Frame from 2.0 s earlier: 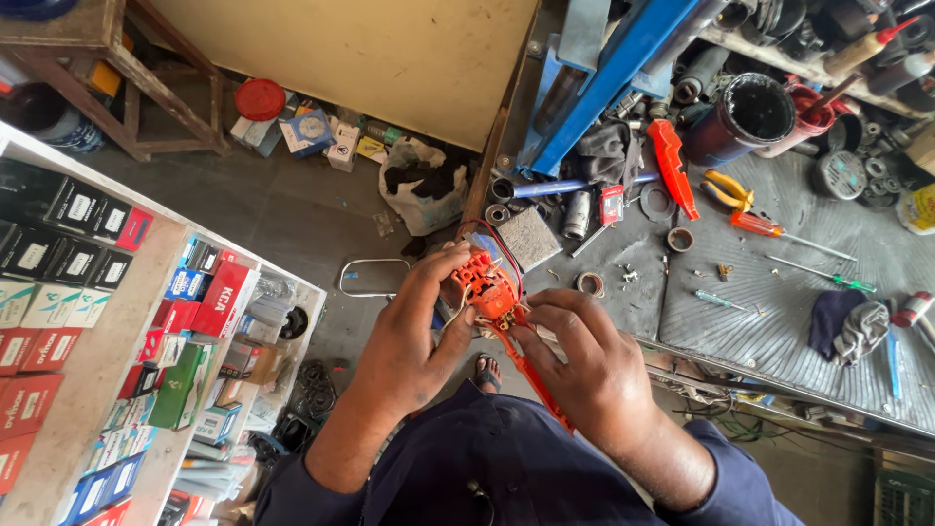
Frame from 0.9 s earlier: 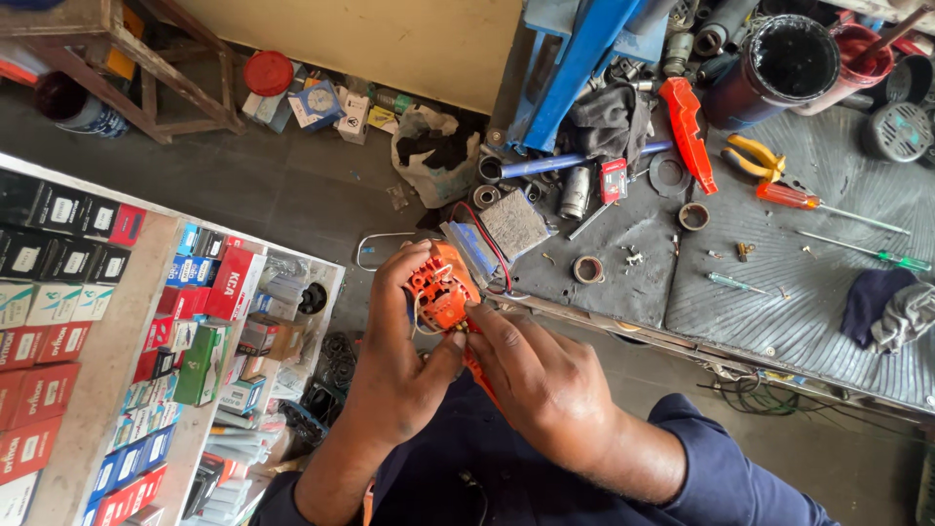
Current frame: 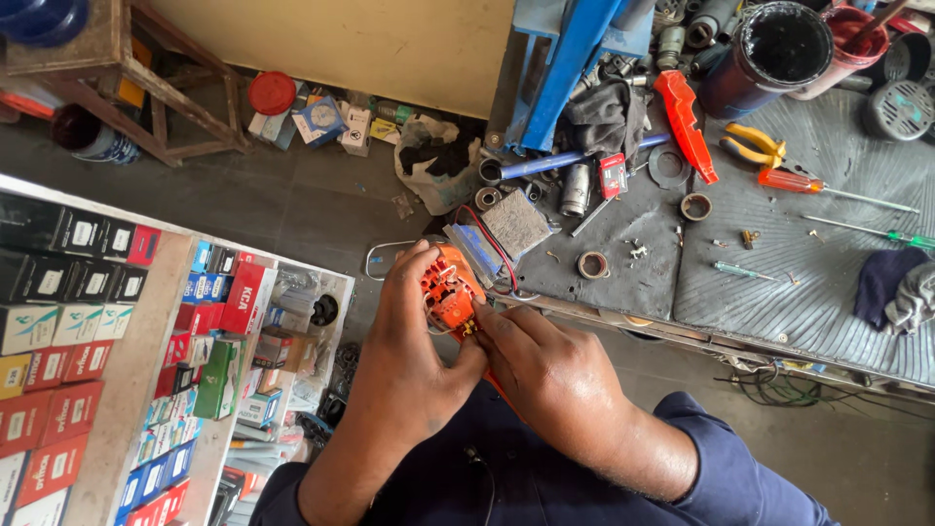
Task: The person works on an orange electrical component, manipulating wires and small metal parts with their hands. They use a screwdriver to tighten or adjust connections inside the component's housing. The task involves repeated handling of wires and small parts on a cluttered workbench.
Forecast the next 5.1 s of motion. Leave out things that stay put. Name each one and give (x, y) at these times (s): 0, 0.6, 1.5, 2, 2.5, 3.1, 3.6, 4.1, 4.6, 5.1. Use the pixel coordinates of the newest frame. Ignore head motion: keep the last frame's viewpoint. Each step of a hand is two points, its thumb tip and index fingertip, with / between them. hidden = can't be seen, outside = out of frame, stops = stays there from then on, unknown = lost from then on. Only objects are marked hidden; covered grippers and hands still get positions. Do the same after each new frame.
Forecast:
small brass brush holder: (467, 330) (466, 328) (464, 324) (457, 329) (466, 326) (465, 312) (462, 313) (459, 307) (455, 301) (451, 303)
left hand: (473, 336)/(427, 249) (471, 338)/(448, 250) (469, 332)/(407, 252) (467, 332)/(394, 263) (475, 338)/(397, 292) (474, 324)/(396, 289) (463, 323)/(374, 288) (458, 316)/(388, 286) (450, 313)/(388, 281) (445, 317)/(390, 280)
right hand: (484, 354)/(481, 308) (481, 365)/(474, 313) (480, 351)/(477, 310) (485, 346)/(483, 302) (510, 340)/(477, 345) (505, 347)/(466, 327) (501, 341)/(466, 331) (500, 339)/(471, 333) (493, 341)/(474, 349) (488, 321)/(480, 275)

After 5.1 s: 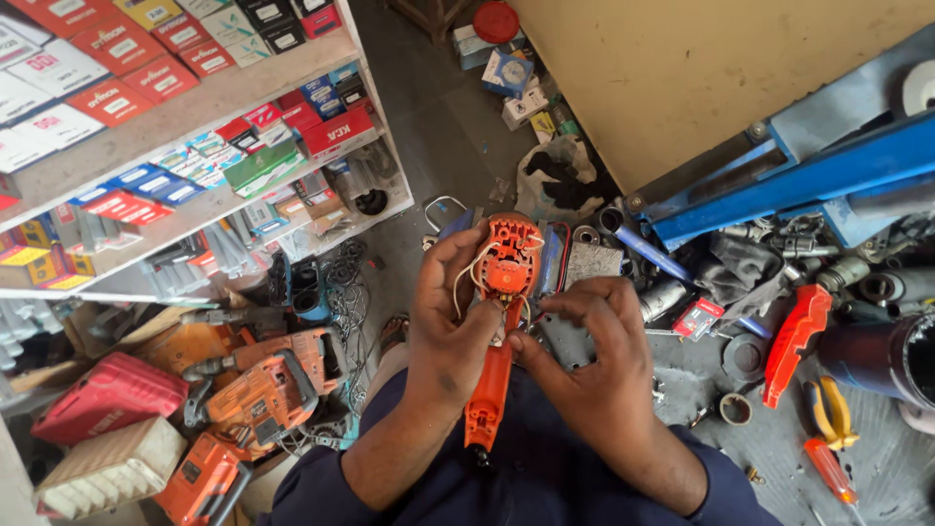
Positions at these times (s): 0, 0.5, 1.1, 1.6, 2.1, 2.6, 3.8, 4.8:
small brass brush holder: (504, 298) (489, 311) (466, 315) (481, 347) (518, 372) (552, 409) (477, 414) (465, 408)
left hand: (489, 304)/(478, 234) (482, 302)/(468, 231) (389, 290)/(413, 238) (399, 338)/(415, 301) (448, 335)/(437, 319) (457, 361)/(454, 365) (434, 398)/(461, 385) (443, 396)/(465, 388)
right hand: (516, 342)/(550, 300) (485, 346)/(503, 313) (457, 339)/(477, 326) (473, 361)/(493, 352) (503, 390)/(528, 379) (541, 429)/(566, 422) (473, 433)/(497, 414) (459, 420)/(492, 407)

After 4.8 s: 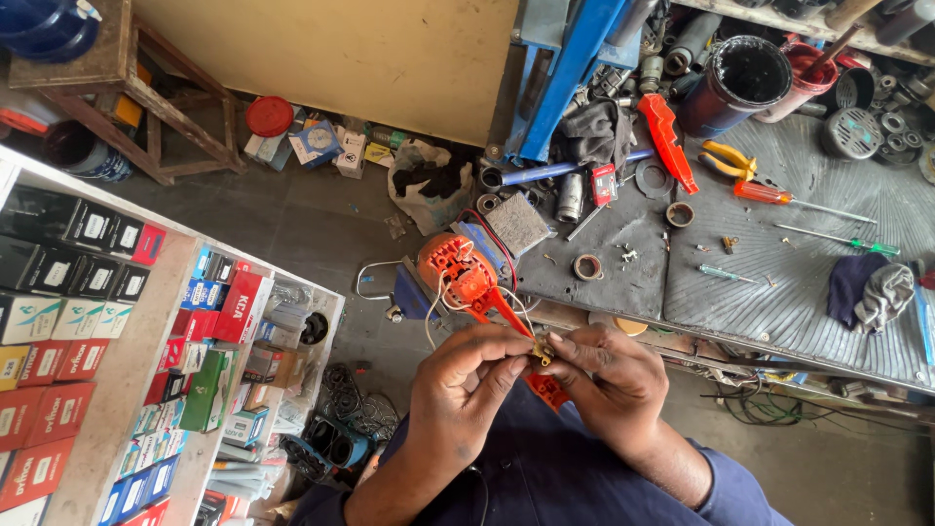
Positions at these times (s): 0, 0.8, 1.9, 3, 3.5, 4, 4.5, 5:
small brass brush holder: (541, 355) (522, 382) (522, 381) (477, 312) (467, 310) (471, 315) hidden hidden
left hand: (521, 361)/(529, 342) (524, 419)/(518, 361) (515, 379)/(519, 359) (430, 311)/(409, 295) (461, 311)/(449, 263) (469, 330)/(450, 308) (483, 325)/(461, 305) (463, 311)/(463, 285)
right hand: (544, 369)/(555, 338) (519, 401)/(531, 362) (518, 388)/(523, 357) (496, 326)/(487, 302) (492, 324)/(479, 305) (495, 328)/(482, 303) (496, 318)/(487, 294) (496, 313)/(489, 295)

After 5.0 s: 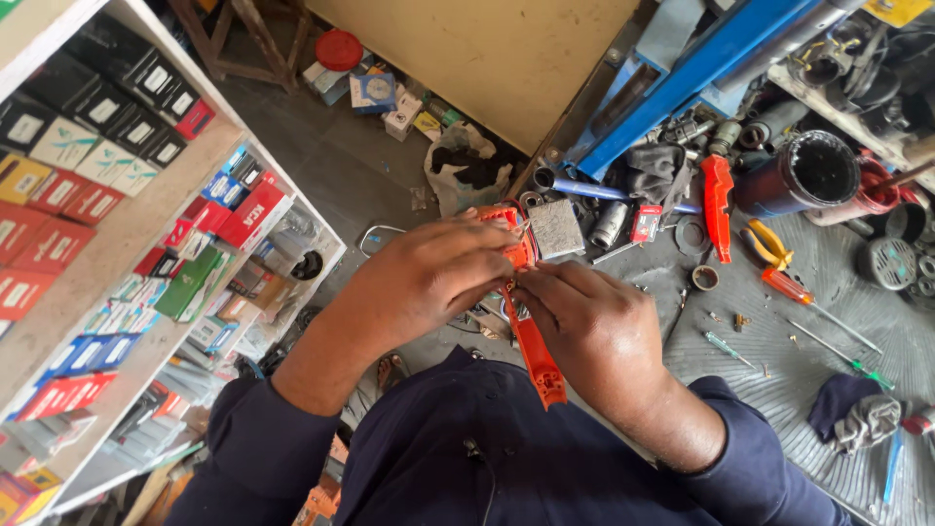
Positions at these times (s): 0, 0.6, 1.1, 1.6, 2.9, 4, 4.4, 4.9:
left hand: (495, 284)/(507, 259) (513, 277)/(518, 271) (506, 288)/(499, 276) (500, 286)/(501, 279) (466, 292)/(534, 258) (505, 286)/(528, 253) (497, 230)/(523, 193) (359, 265)/(396, 241)
right hand: (524, 299)/(524, 278) (517, 308)/(554, 291) (517, 315)/(549, 307) (514, 319)/(523, 307) (506, 303)/(515, 288) (508, 304)/(532, 257) (512, 298)/(532, 244) (527, 293)/(526, 244)

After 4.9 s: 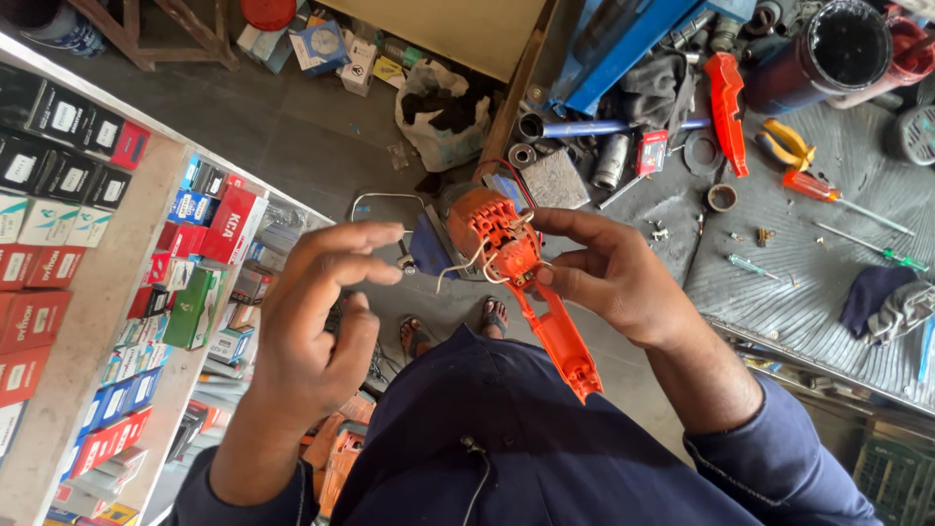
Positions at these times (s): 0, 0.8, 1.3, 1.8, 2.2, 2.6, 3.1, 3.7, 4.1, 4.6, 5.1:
green-handled screwdriver: (874, 247) (874, 247) (874, 247) (874, 247) (874, 247) (874, 247) (874, 247) (874, 247) (874, 247) (874, 247) (915, 232)
tiny metal screw: hidden hidden hidden hidden hidden (651, 279) (658, 280) hidden hidden hidden (628, 290)
left hand: (354, 303)/(389, 272) (482, 299)/(480, 267) (534, 317)/(537, 283) (478, 361)/(484, 358) (554, 313)/(559, 307) (639, 270)/(647, 272) (649, 267)/(655, 268) (603, 286)/(600, 284) (573, 282)/(590, 282) (599, 285)/(614, 278) (617, 289)/(616, 285)
right hand: (543, 278)/(530, 218) (550, 273)/(535, 224) (597, 328)/(582, 301) (660, 274)/(664, 265) (668, 253)/(670, 248) (669, 290)/(677, 278) (672, 289)/(672, 276) (666, 223)/(669, 222) (635, 289)/(635, 275) (904, 218)/(912, 207) (924, 239)/outside

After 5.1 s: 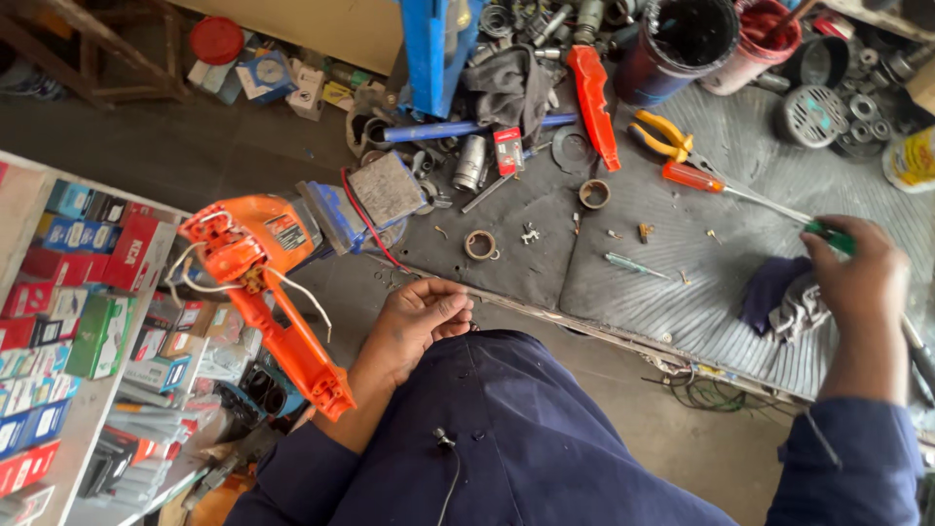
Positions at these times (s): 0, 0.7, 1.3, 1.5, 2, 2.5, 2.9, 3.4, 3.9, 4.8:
green-handled screwdriver: (796, 219) (638, 304) (627, 296) (625, 299) (548, 304) (442, 397) (418, 384) (441, 337) (289, 324) (77, 292)
tiny metal screw: (472, 298) (492, 350) (492, 329) (493, 331) (438, 345) (336, 413) (248, 395) (205, 325) (203, 316) hidden
left hand: (457, 297)/(462, 293) (467, 330)/(479, 329) (480, 332)/(487, 323) (480, 334)/(487, 329) (422, 352)/(426, 341) (327, 414)/(332, 420) (239, 411)/(238, 394) (188, 339)/(203, 321) (194, 330)/(190, 309) (196, 296)/(208, 274)
right hand: (791, 226)/(813, 214) (685, 312)/(711, 279) (666, 304)/(697, 273) (663, 306)/(689, 279) (569, 315)/(609, 259) (469, 411)/(499, 369) (418, 416)/(481, 367) (424, 420)/(465, 335) (230, 335)/(317, 265) (59, 310)/outside

